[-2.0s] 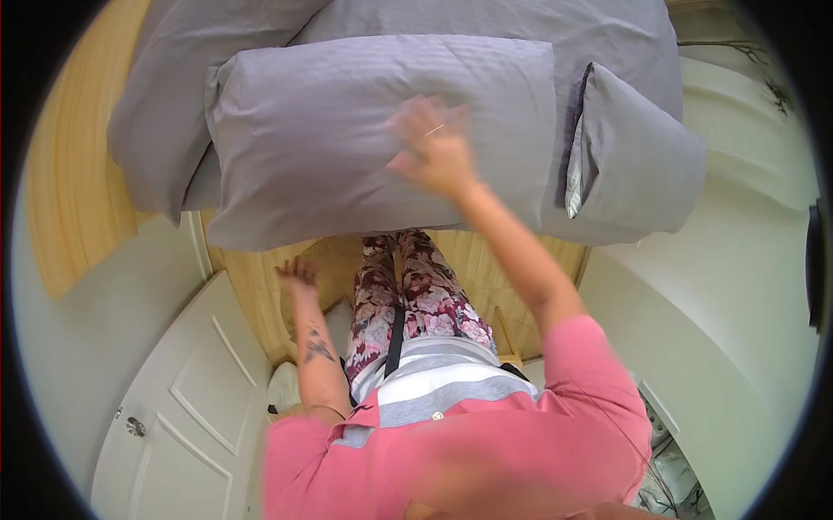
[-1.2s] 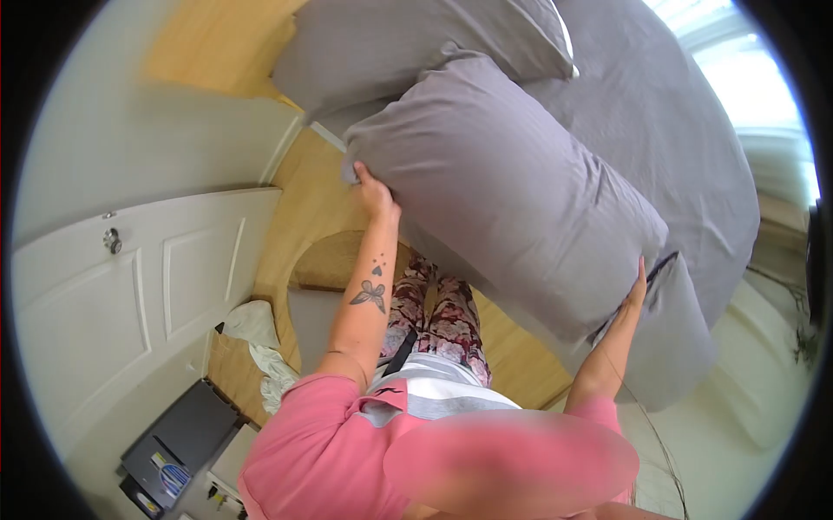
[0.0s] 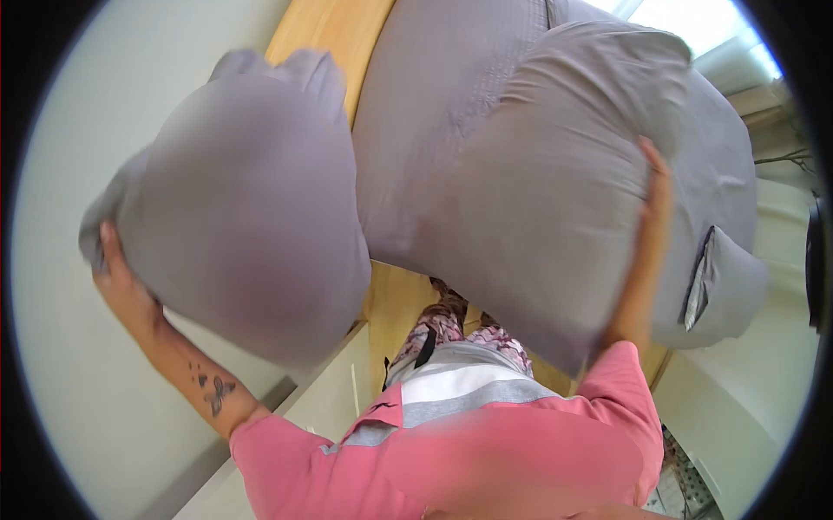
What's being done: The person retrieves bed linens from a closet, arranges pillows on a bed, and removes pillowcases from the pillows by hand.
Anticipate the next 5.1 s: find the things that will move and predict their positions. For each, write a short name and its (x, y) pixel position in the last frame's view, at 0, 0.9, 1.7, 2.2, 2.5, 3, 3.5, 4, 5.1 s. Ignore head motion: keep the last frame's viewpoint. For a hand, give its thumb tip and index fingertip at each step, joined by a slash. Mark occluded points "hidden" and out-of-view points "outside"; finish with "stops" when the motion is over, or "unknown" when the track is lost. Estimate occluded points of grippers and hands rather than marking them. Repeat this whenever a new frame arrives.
large grey pillow: (241, 214) (333, 180) (331, 162) (359, 189) (351, 192) (337, 165) (301, 215) stops
grey pillow with white insert: (547, 195) (505, 126) (505, 126) (505, 126) (636, 237) (637, 242) (613, 240) (560, 222) (496, 244)
left hand: (101, 226)/(109, 215) (287, 287)/(257, 270) (267, 274)/(266, 269) (250, 281)/(255, 278) (244, 261)/(246, 255) (404, 172)/(395, 145) (424, 244)/(417, 245) (394, 232)/(389, 216) (375, 267)/(378, 267)
right hand: (651, 145)/(639, 142) (459, 94)/(464, 87) outside (480, 27)/(492, 14) (676, 229)/(691, 231) (680, 270)/(684, 278) (669, 254)/(662, 257) (669, 184)/(674, 173) (620, 290)/(620, 296)

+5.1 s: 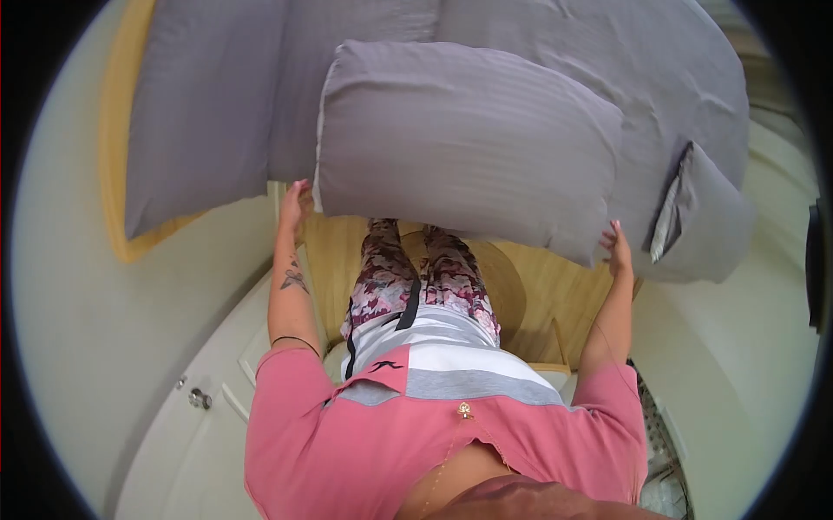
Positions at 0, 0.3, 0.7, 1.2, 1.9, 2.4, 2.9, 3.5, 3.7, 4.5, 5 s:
grey pillow with white insert: (466, 143) (460, 146) (453, 180) outside (400, 499) (365, 484) outside outside outside (302, 496) outside
left hand: (300, 180)/(305, 177) (331, 212)/(326, 205) (268, 148)/(283, 138) unknown
right hand: (616, 223)/(609, 224) (593, 247)/(580, 242) (652, 207)/(652, 191) unknown

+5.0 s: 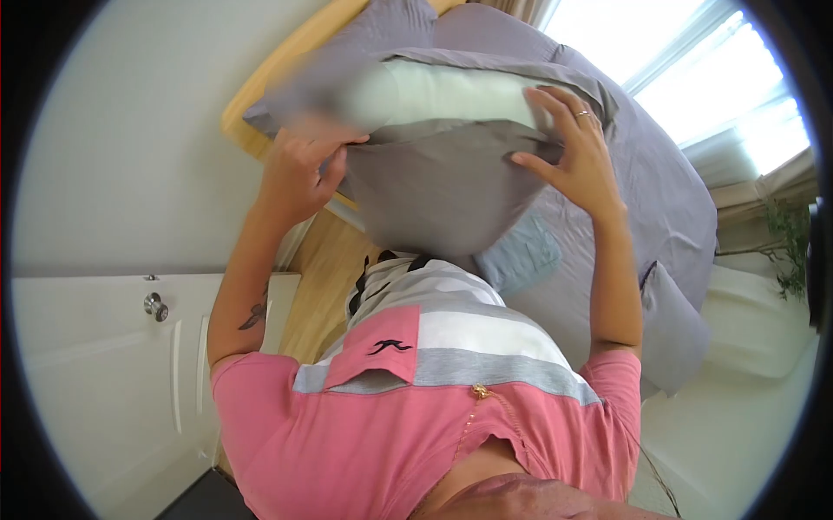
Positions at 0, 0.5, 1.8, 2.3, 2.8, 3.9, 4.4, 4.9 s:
grey pillow with white insert: (440, 149) (461, 131) (585, 143) (648, 194) (700, 251) (534, 218) (517, 238) (555, 250)
left hand: (347, 147)/(355, 140) (367, 8)/(373, 1) outside unknown
right hand: (521, 150)/(536, 93) (561, 130)/(581, 125) unknown

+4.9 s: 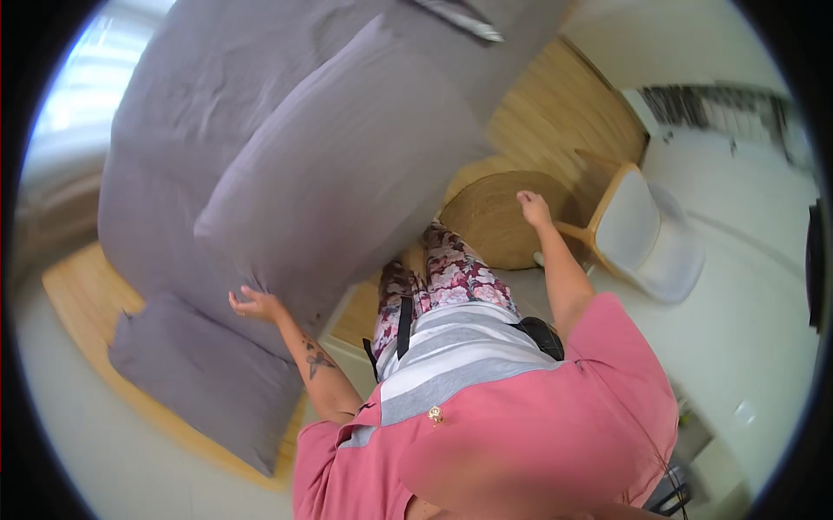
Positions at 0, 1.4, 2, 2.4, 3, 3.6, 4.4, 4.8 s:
grey pillow with white insert: (338, 175) (242, 68) stops
left hand: (243, 286)/(231, 292) (522, 106)/(513, 112) outside outside unknown
right hand: (519, 191)/(521, 189) (629, 205)/(622, 205) unknown

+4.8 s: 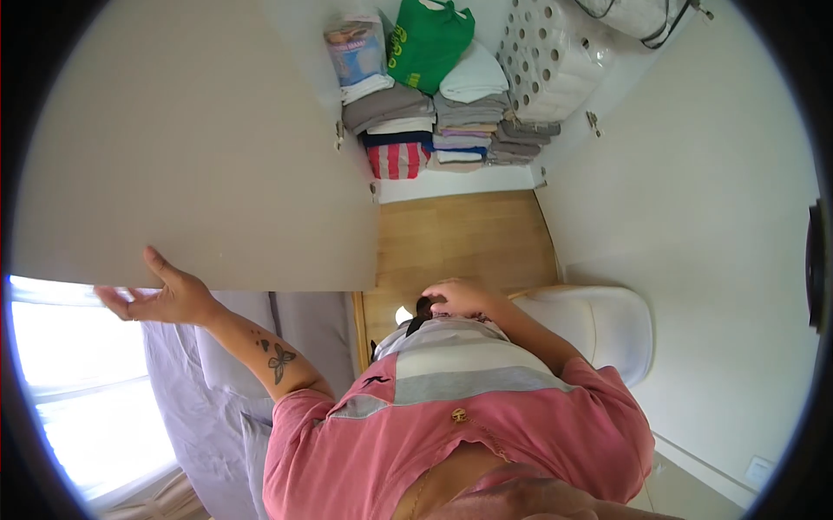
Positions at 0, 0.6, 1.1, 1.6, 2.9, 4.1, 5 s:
white chair with wooden legs: (592, 331) (592, 331) (576, 316) (574, 287) hidden hidden hidden
left hand: (149, 243)/(108, 281) (429, 249)/(424, 230) (435, 306)/(435, 301) (465, 295)/(459, 284) unknown
right hand: (434, 310)/(426, 294) (556, 298)/(560, 302) (564, 287)/(573, 295) (547, 287)/(555, 285) unknown

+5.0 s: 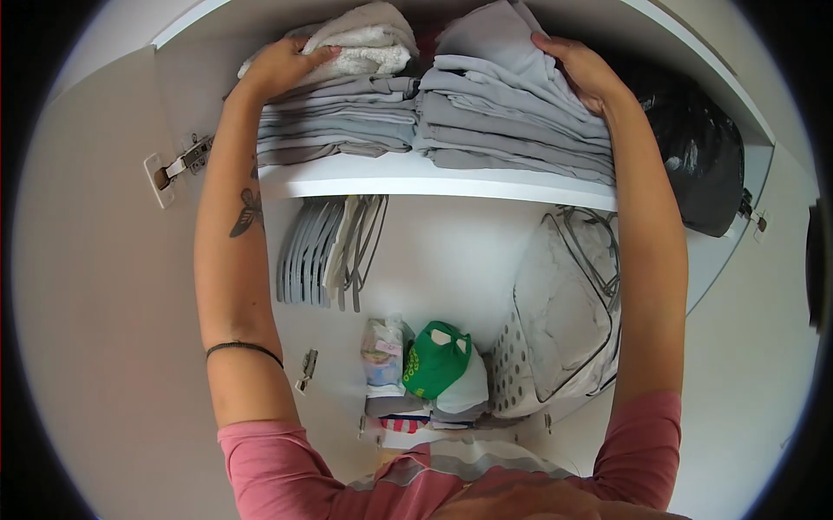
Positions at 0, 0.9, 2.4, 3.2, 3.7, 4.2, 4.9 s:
bundle of folded pale grey linens: (501, 45) (470, 68) (750, 196) (800, 335) (548, 47) (488, 45) hidden
folded light grey pillowcase: (501, 81) hidden (540, 87) (446, 101) (356, 416) (365, 482) outside
left hand: (338, 53)/(310, 55) (485, 136)/(476, 98) (479, 81)/(478, 58) (222, 27)/(206, 4) (335, 402)/(329, 392) (360, 469)/(354, 461) outside
right hand: (535, 36)/(526, 47) (515, 127)/(499, 65) unknown

